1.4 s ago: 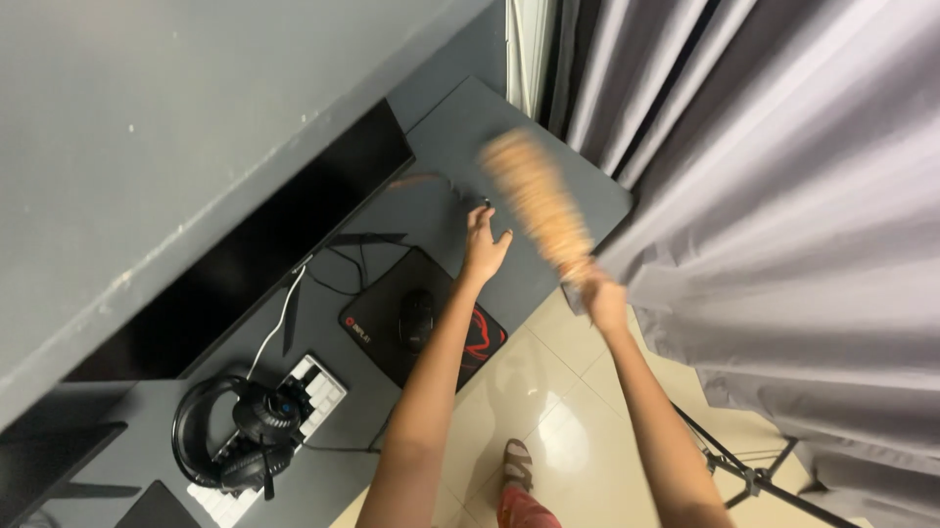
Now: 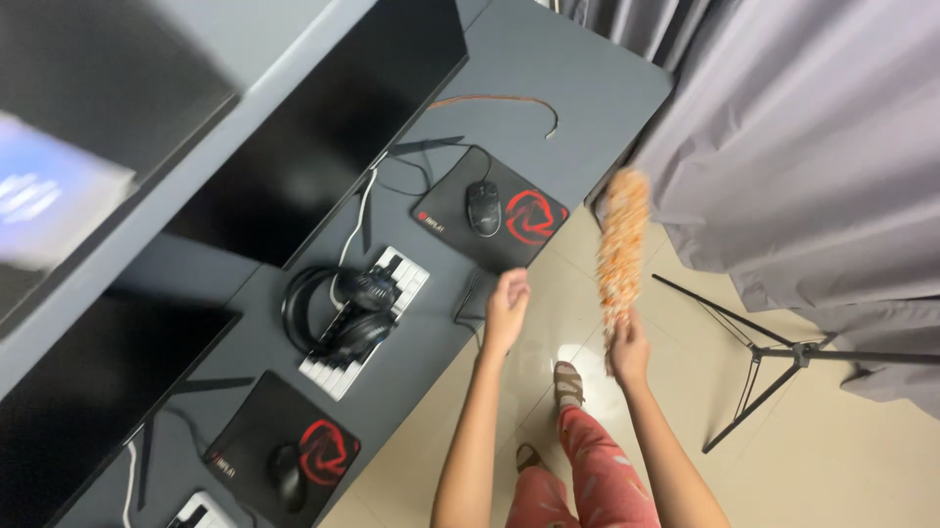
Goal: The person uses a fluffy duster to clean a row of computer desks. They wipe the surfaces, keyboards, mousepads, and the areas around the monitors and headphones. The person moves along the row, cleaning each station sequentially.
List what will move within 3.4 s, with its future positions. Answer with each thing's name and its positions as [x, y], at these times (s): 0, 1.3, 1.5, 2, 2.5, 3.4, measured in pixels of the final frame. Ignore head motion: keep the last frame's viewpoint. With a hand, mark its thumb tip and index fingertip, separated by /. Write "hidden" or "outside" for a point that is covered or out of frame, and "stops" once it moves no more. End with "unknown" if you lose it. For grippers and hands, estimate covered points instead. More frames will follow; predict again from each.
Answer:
fluffy orange duster: [624, 257] [560, 506] [501, 429] [500, 409] outside outside
left hand: [526, 290]/[522, 274] outside outside outside outside outside
right hand: [620, 320]/[624, 306] outside [548, 481]/[536, 459] [535, 463]/[534, 441] outside outside

